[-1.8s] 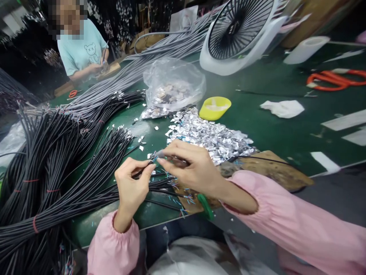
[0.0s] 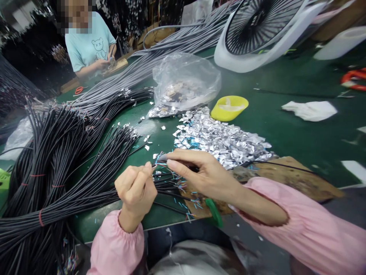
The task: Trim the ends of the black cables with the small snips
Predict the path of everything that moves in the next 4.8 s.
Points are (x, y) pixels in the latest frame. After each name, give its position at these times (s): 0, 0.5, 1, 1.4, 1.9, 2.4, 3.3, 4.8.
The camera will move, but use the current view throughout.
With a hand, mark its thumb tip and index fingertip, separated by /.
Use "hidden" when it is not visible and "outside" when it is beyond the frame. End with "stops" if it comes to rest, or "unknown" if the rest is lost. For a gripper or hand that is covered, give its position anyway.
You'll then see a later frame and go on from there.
small dark thread snips: (188, 165) (188, 164) (183, 161) (179, 154) (212, 141) (183, 158) (185, 163) (181, 164)
left hand: (147, 168)/(154, 174) (151, 166)/(153, 168) (158, 166)/(161, 176) (158, 165)/(161, 169) (160, 163)/(158, 183) (160, 164)/(163, 175) (158, 162)/(159, 170) (159, 163)/(161, 172)
right hand: (166, 161)/(158, 167) (166, 159)/(157, 164) (161, 160)/(167, 163) (161, 161)/(168, 163) (185, 139)/(185, 147) (170, 152)/(175, 161) (168, 160)/(165, 166) (168, 161)/(164, 166)

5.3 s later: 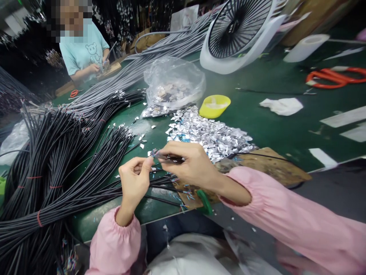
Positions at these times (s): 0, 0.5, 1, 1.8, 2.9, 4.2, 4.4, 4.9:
left hand: (152, 157)/(154, 164) (154, 161)/(155, 165) (155, 163)/(154, 168) (153, 164)/(153, 168) (143, 163)/(145, 166) (142, 161)/(148, 170) (143, 160)/(150, 173) (145, 161)/(148, 164)
right hand: (162, 158)/(158, 161) (162, 156)/(159, 160) (164, 160)/(158, 163) (154, 156)/(164, 166) (158, 155)/(150, 162) (160, 155)/(151, 160) (160, 154)/(153, 160) (159, 154)/(155, 159)

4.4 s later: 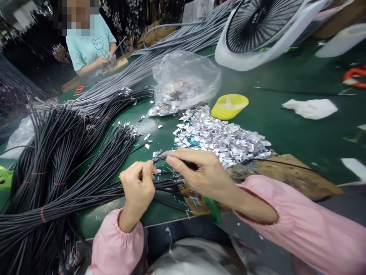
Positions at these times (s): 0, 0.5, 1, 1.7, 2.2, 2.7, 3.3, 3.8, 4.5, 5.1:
small dark thread snips: (189, 164) (188, 163) (188, 164) (184, 157) (184, 160) (184, 157) (179, 157) (177, 163) (179, 150) (187, 156)
black cable with stripped end: (151, 163) (149, 162) (151, 163) (154, 168) (153, 167) (153, 167) (151, 167) (158, 167) (153, 165) (152, 165)
left hand: (148, 162)/(155, 175) (150, 163)/(153, 166) (150, 161)/(155, 170) (159, 165)/(158, 169) (159, 165)/(157, 169) (158, 164)/(157, 168) (159, 165)/(160, 167) (157, 168)/(161, 174) (159, 164)/(161, 168) (157, 164)/(158, 169)
right hand: (167, 157)/(158, 162) (166, 156)/(160, 161) (167, 158)/(161, 159) (161, 158)/(171, 165) (166, 160)/(170, 167) (167, 158)/(170, 165) (168, 159)/(164, 161) (173, 162)/(166, 166) (161, 161)/(164, 163) (159, 161)/(162, 162)

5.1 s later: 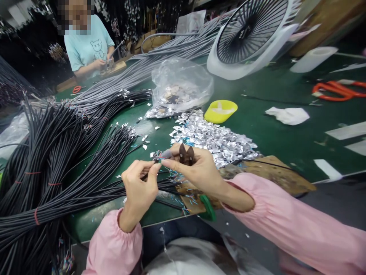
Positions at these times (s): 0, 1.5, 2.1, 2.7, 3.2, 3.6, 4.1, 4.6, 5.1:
small dark thread snips: (186, 155) (181, 163) (188, 161) (190, 162) (193, 162) (186, 151) (187, 151) (193, 152) (199, 152)
black cable with stripped end: (152, 164) (157, 171) (156, 171) (156, 171) (159, 172) (160, 174) (159, 173) (162, 173) (162, 174)
left hand: (157, 164)/(157, 168) (158, 166)/(161, 182) (157, 168)/(159, 185) (157, 168)/(161, 178) (158, 172)/(161, 172) (156, 173)/(161, 175) (156, 172)/(160, 177) (154, 175)/(162, 178) (154, 171)/(160, 178)
right hand: (160, 159)/(162, 161) (187, 161)/(169, 161) (167, 160)/(165, 163) (167, 163)/(172, 170) (171, 164)/(171, 169) (168, 170)/(167, 170) (169, 163)/(167, 165) (169, 171)/(168, 164) (171, 170)/(172, 164)

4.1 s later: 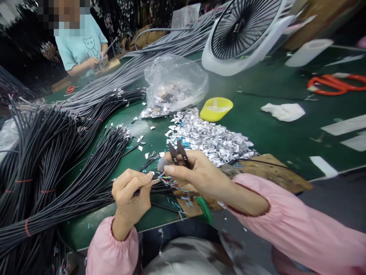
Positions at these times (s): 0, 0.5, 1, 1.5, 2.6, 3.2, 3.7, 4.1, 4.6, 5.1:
small dark thread snips: (180, 155) (186, 157) (191, 157) (187, 154) (183, 166) (186, 162) (183, 153) (186, 160) (185, 163) (179, 157)
black cable with stripped end: (153, 179) (155, 179) (155, 180) (156, 180) (149, 169) stops
left hand: (150, 177)/(154, 182) (148, 181)/(156, 183) (147, 177)/(154, 183) (147, 178)/(153, 186) (145, 172)/(151, 183) (147, 171)/(152, 178) stops
right hand: (162, 169)/(161, 170) (162, 178)/(161, 169) (163, 178)/(164, 170) (163, 176)/(163, 167) (159, 169)/(152, 159) (161, 164)/(156, 157) (158, 162)/(151, 159) (159, 165)/(156, 157) (161, 163)/(156, 158) (158, 164)/(154, 164)

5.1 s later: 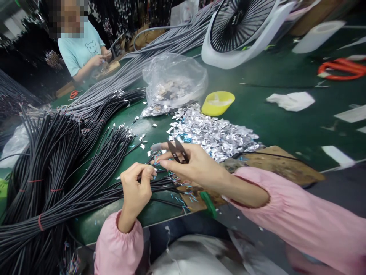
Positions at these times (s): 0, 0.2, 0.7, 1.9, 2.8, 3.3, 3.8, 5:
small dark thread snips: (178, 152) (182, 155) (180, 157) (193, 144) hidden hidden (172, 144) (159, 137)
black cable with stripped end: (150, 165) (150, 165) (152, 164) (142, 168) hidden hidden (151, 160) (137, 144)
left hand: (149, 165)/(155, 177) (152, 166)/(155, 165) (151, 167)/(158, 167) (141, 162)/(144, 162) (153, 155)/(154, 145) unknown
right hand: (159, 160)/(155, 161) (160, 159)/(154, 154) (160, 163)/(152, 152) (177, 144)/(169, 151) unknown

